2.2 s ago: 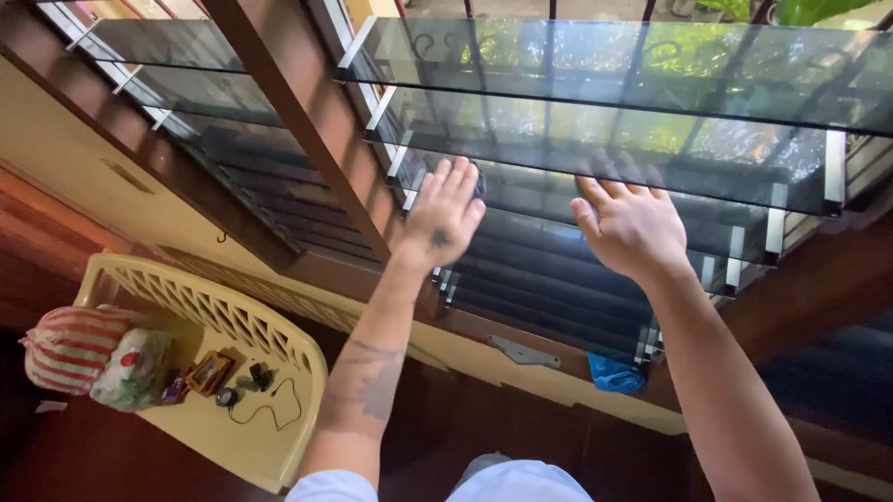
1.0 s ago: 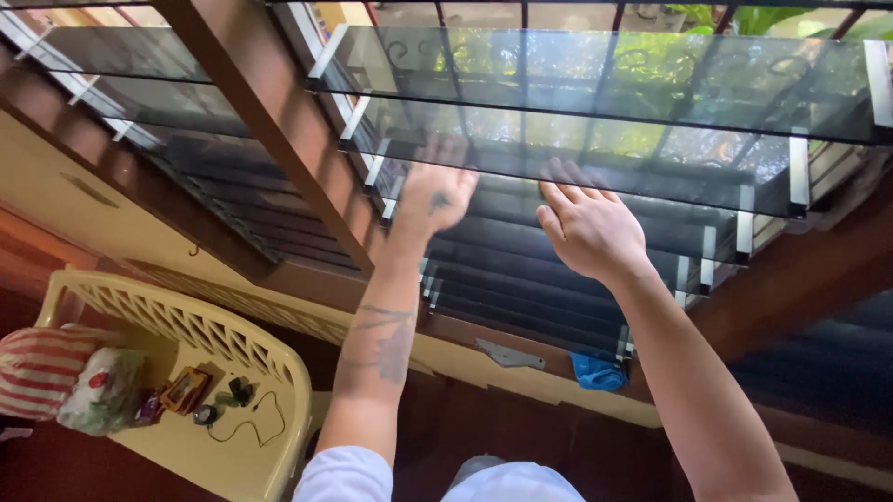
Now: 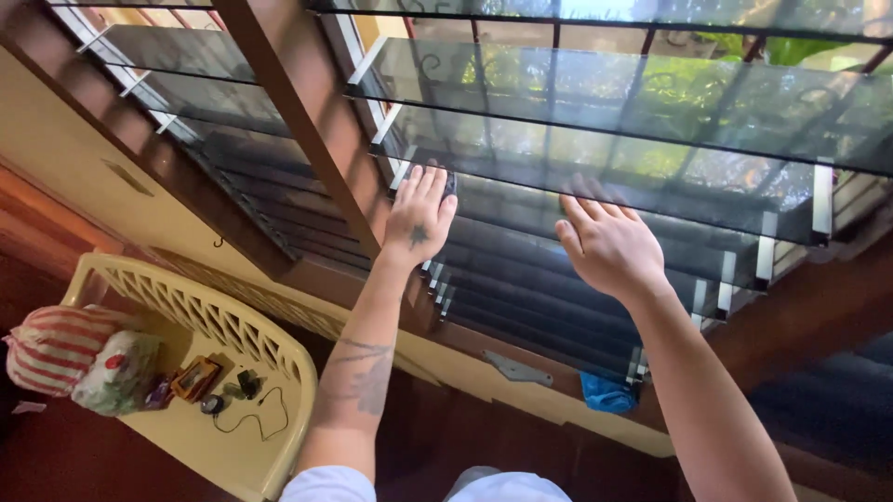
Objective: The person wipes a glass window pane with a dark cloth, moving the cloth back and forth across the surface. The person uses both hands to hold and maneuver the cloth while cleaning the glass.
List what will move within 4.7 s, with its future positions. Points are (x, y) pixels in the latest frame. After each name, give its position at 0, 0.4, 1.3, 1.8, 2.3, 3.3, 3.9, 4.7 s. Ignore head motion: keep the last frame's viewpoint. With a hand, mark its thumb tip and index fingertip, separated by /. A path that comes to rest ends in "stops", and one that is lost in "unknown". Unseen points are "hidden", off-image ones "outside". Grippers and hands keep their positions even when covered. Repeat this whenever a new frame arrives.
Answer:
dark cloth: (435, 185) (431, 155) (506, 177) (491, 171) (482, 169) (504, 198) (479, 198) (547, 239)
left hand: (454, 199)/(443, 170) (458, 164)/(449, 150) (534, 202)/(532, 175) (514, 195)/(508, 174) (512, 185)/(507, 157) (515, 215)/(512, 168) (475, 236)/(455, 181) (471, 230)/(455, 182)
right hand: (559, 227)/(563, 199) (558, 224)/(565, 199) (558, 228)/(566, 199) (555, 227)/(564, 196) (554, 227)/(564, 198) (549, 227)/(559, 197) (454, 228)/(483, 174) (561, 273)/(536, 218)

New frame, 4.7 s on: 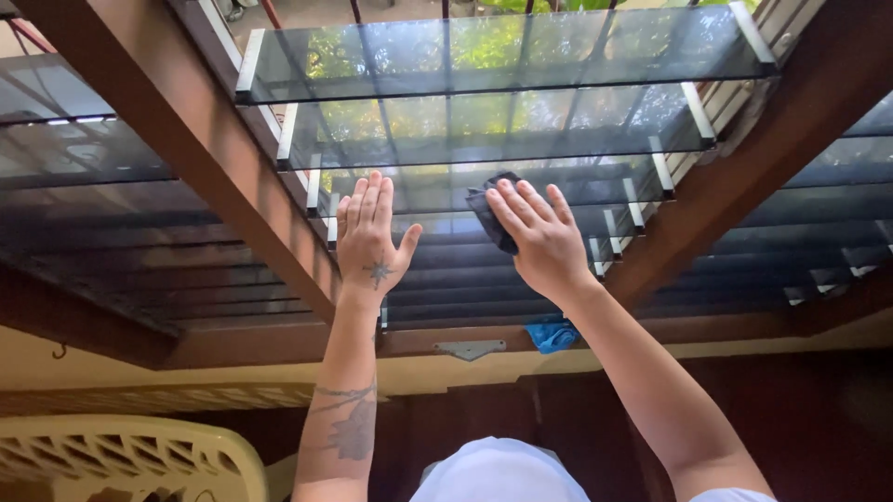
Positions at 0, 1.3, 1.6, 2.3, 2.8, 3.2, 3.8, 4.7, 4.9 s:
dark cloth: (502, 211) (588, 219) (581, 229) (532, 220) (604, 206) (578, 221) (613, 211) (572, 215) (578, 204)
left hand: (421, 226)/(389, 181) (486, 253)/(464, 218) (488, 256)/(466, 219) (489, 251)/(471, 212) stops
right hand: (522, 239)/(489, 193) (583, 238)/(580, 214) (575, 244)/(575, 219) (519, 241)/(524, 207) (569, 215)/(589, 187) (562, 248)/(570, 212) (577, 216)/(595, 197) (566, 240)/(567, 208) (554, 213)/(559, 199)

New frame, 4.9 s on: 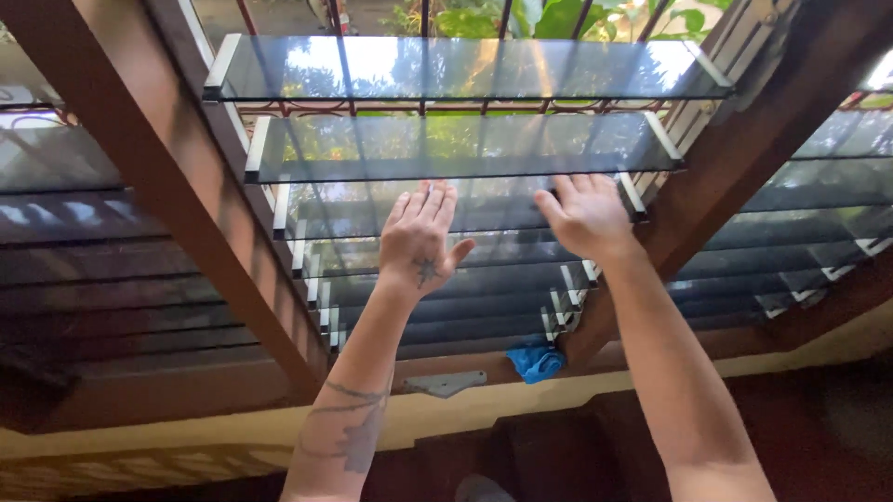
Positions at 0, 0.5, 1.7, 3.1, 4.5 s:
dark cloth: (572, 191) (557, 195) (528, 190) (518, 202) (462, 198)
right hand: (546, 203)/(550, 187) (531, 213)/(547, 180) (496, 203)/(509, 175) (518, 230)/(511, 196) (443, 233)/(431, 200)

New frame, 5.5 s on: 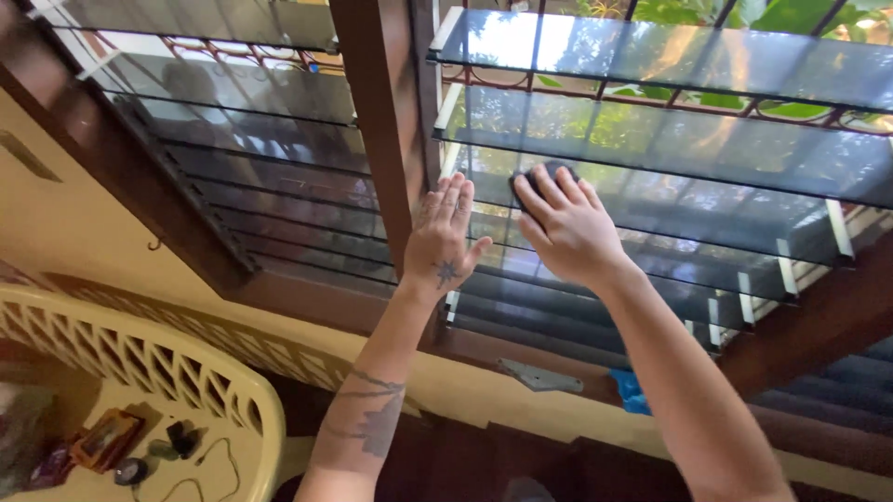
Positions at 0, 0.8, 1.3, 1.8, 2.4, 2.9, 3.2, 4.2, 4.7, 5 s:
dark cloth: (539, 188) (516, 184) (506, 182) (494, 180) (474, 181) (501, 178) (494, 177) (512, 173) (502, 172) (521, 181)
left hand: (493, 239)/(471, 184) (487, 235)/(474, 188) (481, 232)/(472, 187) (487, 239)/(464, 184) (490, 245)/(462, 184) (515, 194)/(497, 154) (501, 188)/(487, 155) (528, 182)/(520, 160) (523, 177)/(510, 165) (537, 199)/(533, 162)
right hand: (516, 224)/(512, 182) (507, 214)/(500, 181) (502, 203)/(489, 174) (493, 208)/(481, 177) (466, 206)/(456, 172) (598, 213)/(601, 181) stops

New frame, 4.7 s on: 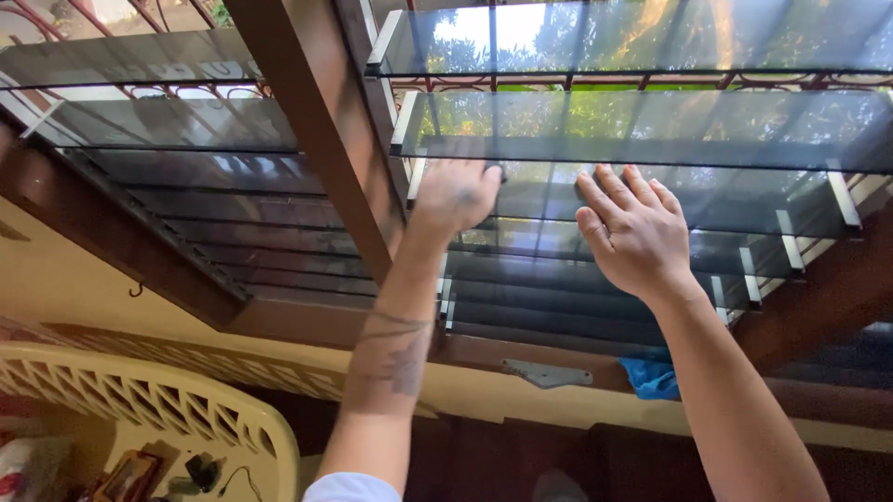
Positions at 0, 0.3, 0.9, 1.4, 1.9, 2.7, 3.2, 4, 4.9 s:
dark cloth: (477, 176) (496, 187) (506, 185) (474, 179) (467, 193) (494, 183) (526, 198) (538, 202) (532, 193)
left hand: (499, 179)/(485, 167) (515, 204)/(506, 164) (524, 189)/(520, 159) (491, 183)/(480, 154) (478, 212)/(468, 173) (518, 205)/(510, 168) (541, 223)/(538, 180) (554, 232)/(557, 188) (545, 211)/(543, 173)
right hand: (579, 212)/(580, 174) (581, 211)/(583, 176) (580, 213)/(582, 174) (582, 213)/(582, 176) (592, 221)/(597, 181) (673, 227)/(683, 187) (671, 216)/(680, 179) (677, 214)/(681, 180) (679, 211)/(679, 180)

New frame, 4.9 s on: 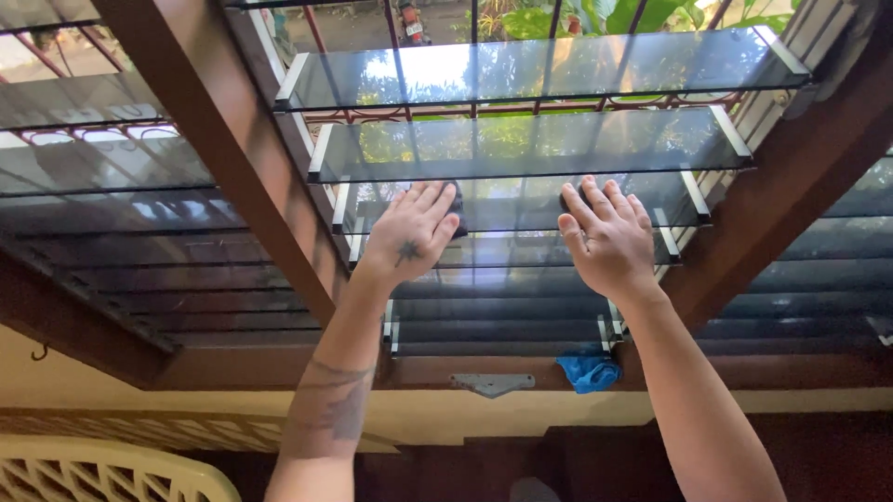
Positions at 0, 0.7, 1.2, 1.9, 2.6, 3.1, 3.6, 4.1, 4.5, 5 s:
dark cloth: (444, 208) (473, 209) (534, 206) (552, 199) (581, 199) (561, 197) (590, 210) (654, 204) (642, 198) (659, 207)
left hand: (457, 223)/(453, 189) (488, 224)/(482, 192) (555, 223)/(551, 191) (577, 217)/(570, 185) (604, 218)/(603, 185) (586, 207)/(579, 179) (602, 231)/(603, 198) (675, 238)/(682, 199) (670, 224)/(661, 186) (682, 233)/(685, 197)
right hand: (565, 213)/(564, 187) (563, 218)/(566, 188) (566, 219)/(576, 188) (612, 224)/(621, 192) (614, 225)/(621, 193) (615, 224)/(621, 192) (633, 246)/(667, 206) (658, 260)/(686, 208) (658, 269)/(697, 203) (655, 269)/(699, 202)

